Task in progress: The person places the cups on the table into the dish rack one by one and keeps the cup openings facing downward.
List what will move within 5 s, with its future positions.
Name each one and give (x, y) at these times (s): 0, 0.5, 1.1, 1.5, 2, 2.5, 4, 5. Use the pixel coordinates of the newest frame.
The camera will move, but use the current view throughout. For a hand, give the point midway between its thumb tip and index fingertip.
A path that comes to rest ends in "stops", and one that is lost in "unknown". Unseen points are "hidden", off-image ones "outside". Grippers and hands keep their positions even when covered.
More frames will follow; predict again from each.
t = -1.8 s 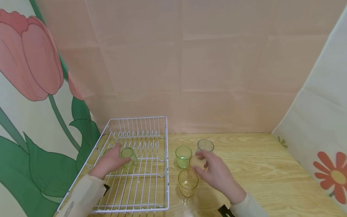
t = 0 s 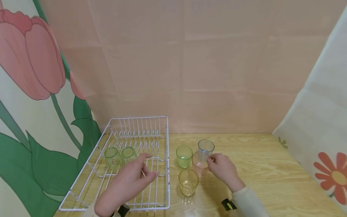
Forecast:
pink translucent cup: (200, 163) (200, 160) (192, 164) (189, 166) (187, 168) stops
left hand: (166, 164) (174, 165) (185, 162) (188, 164) (190, 164) (190, 165) stops
right hand: (216, 161) (216, 155) (208, 160) (206, 162) (204, 164) (203, 160) (201, 163) (199, 160)

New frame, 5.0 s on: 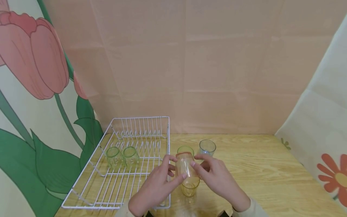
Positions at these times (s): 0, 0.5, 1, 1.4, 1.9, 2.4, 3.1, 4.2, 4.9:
left hand: (191, 168) (192, 170) (191, 166) (188, 160) (188, 161) (189, 162) (191, 164) (191, 166) (192, 168)
right hand: (200, 160) (199, 163) (198, 164) (198, 163) (197, 165) (195, 166) (194, 169) stops

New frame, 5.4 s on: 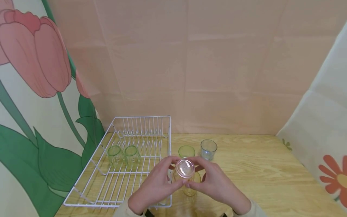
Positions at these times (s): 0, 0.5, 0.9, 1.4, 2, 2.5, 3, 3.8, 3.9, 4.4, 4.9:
pink translucent cup: (184, 171) (185, 171) (183, 171) (178, 171) (164, 163) (158, 157) (154, 151) (153, 154) (153, 155) stops
left hand: (194, 171) (195, 171) (194, 170) (189, 170) (174, 160) (165, 153) (161, 148) (160, 153) stops

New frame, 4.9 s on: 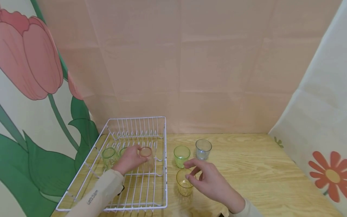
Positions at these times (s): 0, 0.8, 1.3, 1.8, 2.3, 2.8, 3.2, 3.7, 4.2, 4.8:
left hand: (154, 156) (152, 156) (151, 156) (151, 155) (146, 152) (152, 153) (156, 159) (164, 165) (167, 167) (171, 172)
right hand: (193, 172) (193, 172) (192, 172) (192, 173) (196, 170) (197, 168) (197, 170) (198, 172) (198, 173) (201, 176)

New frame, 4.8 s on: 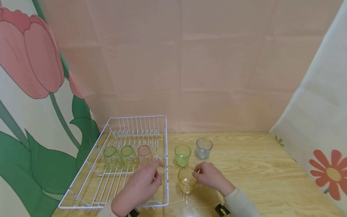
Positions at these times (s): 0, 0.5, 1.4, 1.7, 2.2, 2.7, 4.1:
yellow translucent cup: (187, 180) (187, 176) (184, 173) (184, 171) (185, 169) (185, 170) (181, 166)
left hand: (172, 170) (177, 173) (189, 169) (188, 167) (189, 166) (190, 167) (184, 161)
right hand: (201, 175) (203, 172) (201, 170) (201, 168) (200, 162) (202, 158) (197, 160)

